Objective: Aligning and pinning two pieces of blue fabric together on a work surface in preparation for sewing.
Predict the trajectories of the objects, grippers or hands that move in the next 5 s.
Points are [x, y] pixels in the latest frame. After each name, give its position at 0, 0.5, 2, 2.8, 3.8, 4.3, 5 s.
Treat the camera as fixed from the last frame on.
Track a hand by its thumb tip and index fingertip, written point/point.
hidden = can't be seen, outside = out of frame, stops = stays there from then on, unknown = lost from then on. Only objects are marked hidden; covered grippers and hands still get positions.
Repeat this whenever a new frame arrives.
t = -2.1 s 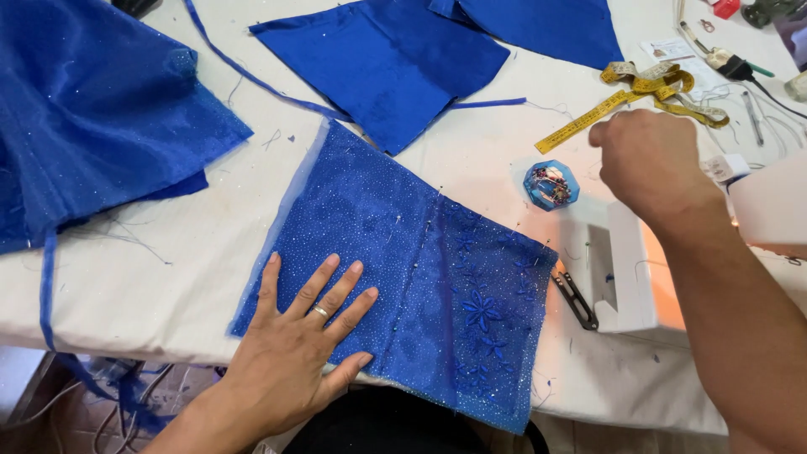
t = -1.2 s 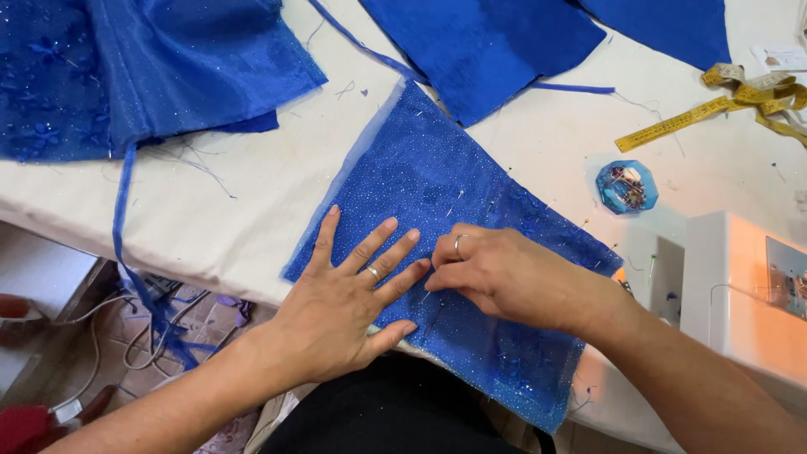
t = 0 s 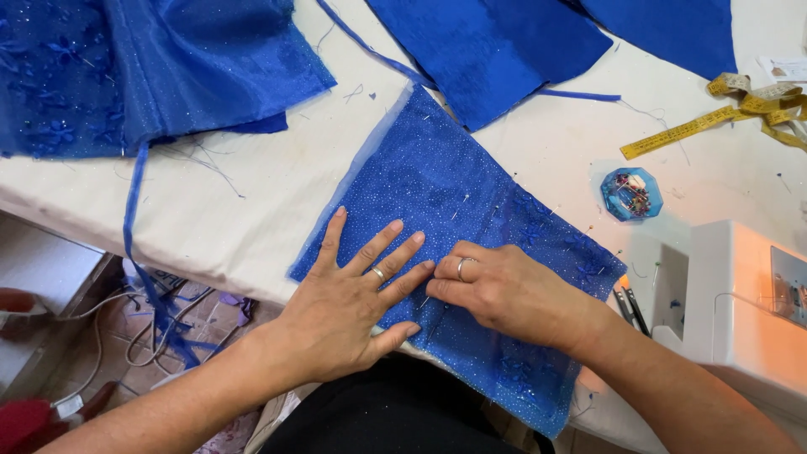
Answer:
glittery blue fabric panel with embroidered flowers: [462, 259] [462, 259] [487, 270] [502, 278] [502, 280] [504, 283] [498, 281]
red-headed sewing pin: [426, 300] [422, 303] hidden [430, 311] [447, 298] [443, 301] hidden
left hand: [420, 329]/[432, 264] [419, 330]/[430, 265] [364, 268]/[361, 238] [409, 319]/[380, 283] [411, 317]/[382, 280] [407, 328]/[381, 279] [417, 308]/[387, 273]
right hand: [456, 287]/[432, 288] [437, 298]/[423, 292] [428, 322]/[441, 287] [447, 302]/[443, 298] [467, 294]/[470, 297] [458, 296]/[460, 300] [438, 321]/[442, 299]

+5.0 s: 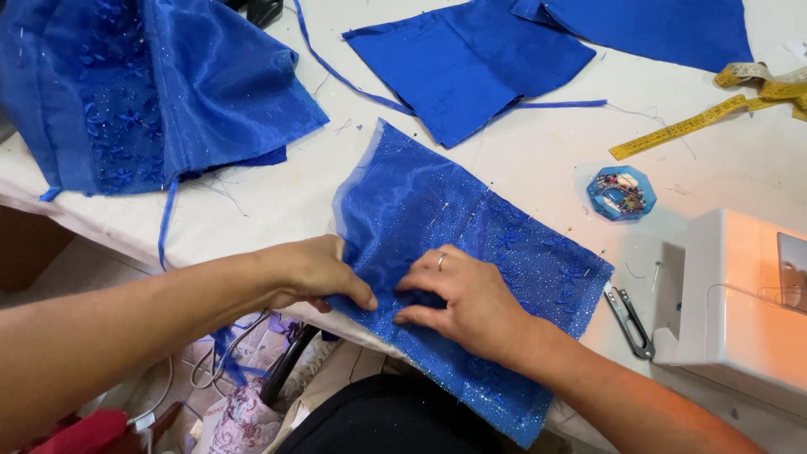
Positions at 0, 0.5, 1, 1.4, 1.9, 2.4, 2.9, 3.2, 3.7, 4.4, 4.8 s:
glittery blue fabric panel with embroidered flowers: [460, 277] [451, 271] [447, 269] [432, 256] stops
left hand: [378, 301]/[364, 276] [319, 264]/[305, 242] [316, 260]/[302, 229] [336, 247]/[343, 225] [407, 239]/[430, 221] [419, 252]/[430, 210] [421, 250]/[422, 200] [423, 264]/[409, 195] [409, 287]/[385, 194] stops
right hand: [394, 311]/[400, 292] [391, 385]/[384, 299] [385, 303]/[380, 284] [359, 317]/[345, 271] [396, 264]/[391, 248] [395, 127]/[404, 121] [401, 151]/[399, 144] [389, 205]/[401, 162] [392, 207]/[410, 151] [635, 196]/[636, 200] [636, 199]/[645, 196]

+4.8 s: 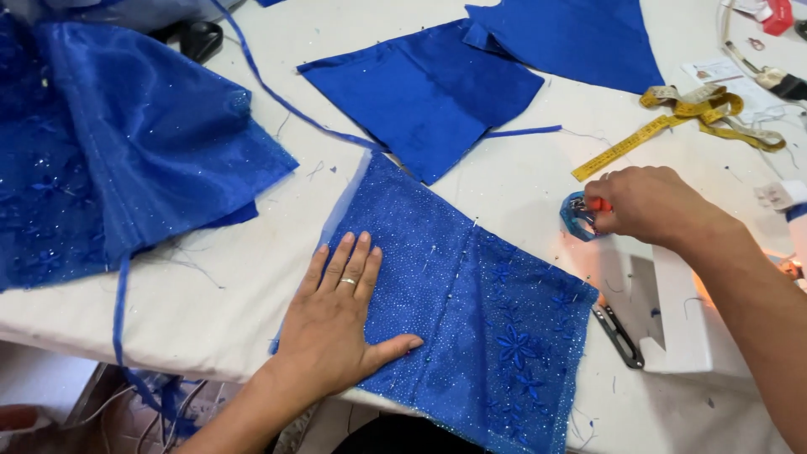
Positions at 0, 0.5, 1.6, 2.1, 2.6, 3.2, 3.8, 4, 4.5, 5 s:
glittery blue fabric panel with embroidered flowers: [431, 305] [431, 305] [431, 305] [431, 305] [431, 305] [431, 305] [431, 305] [431, 305] [452, 315] [449, 313]
thin silver sewing pin: hidden hidden [392, 234] [389, 238] [383, 250] [379, 247] [385, 250] [387, 251] [391, 252] [394, 251]
left hand: [421, 342]/[376, 249] [419, 342]/[377, 248] [421, 341]/[375, 247] [420, 341]/[374, 247] [419, 342]/[371, 247] [421, 341]/[373, 248] [388, 288]/[373, 249] [379, 277]/[375, 248] [360, 263]/[325, 222] [370, 256]/[345, 223]
right hand: [606, 222]/[612, 219] [611, 214]/[619, 216] [418, 220]/[395, 225] [411, 225]/[392, 230] [405, 241]/[396, 243] [387, 242]/[376, 236] [389, 247]/[390, 238] [392, 245]/[392, 237] [398, 244]/[396, 236] [397, 244]/[399, 240]

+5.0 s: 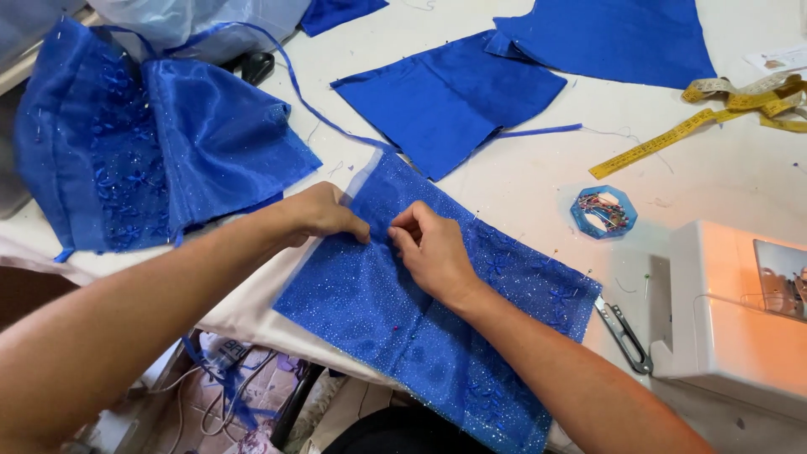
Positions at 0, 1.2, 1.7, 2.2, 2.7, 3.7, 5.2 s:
glittery blue fabric panel with embroidered flowers: [438, 298] [437, 300] [436, 299] [437, 299] [438, 299] [436, 301] [415, 286]
left hand: [370, 243]/[356, 215] [368, 239]/[362, 222] [368, 240]/[360, 223] [372, 241]/[365, 226] [373, 239]/[367, 224] [353, 247]/[339, 227] [399, 415]/[396, 325]
right hand: [391, 231]/[394, 228] [385, 224]/[395, 228] [385, 225]/[393, 229] [390, 224]/[398, 230] [367, 266]/[393, 230] [365, 273]/[371, 243] [352, 213]/[385, 169]

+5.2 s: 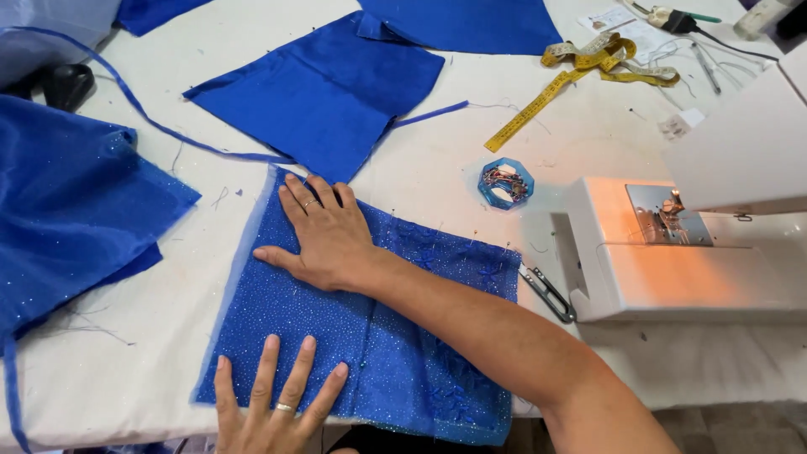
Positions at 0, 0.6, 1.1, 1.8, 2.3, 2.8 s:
right hand: [256, 251]/[281, 188] [447, 162]/[447, 176] [515, 194]/[520, 192] [529, 187]/[507, 179] [517, 168]/[501, 164] [301, 302]/[295, 294]

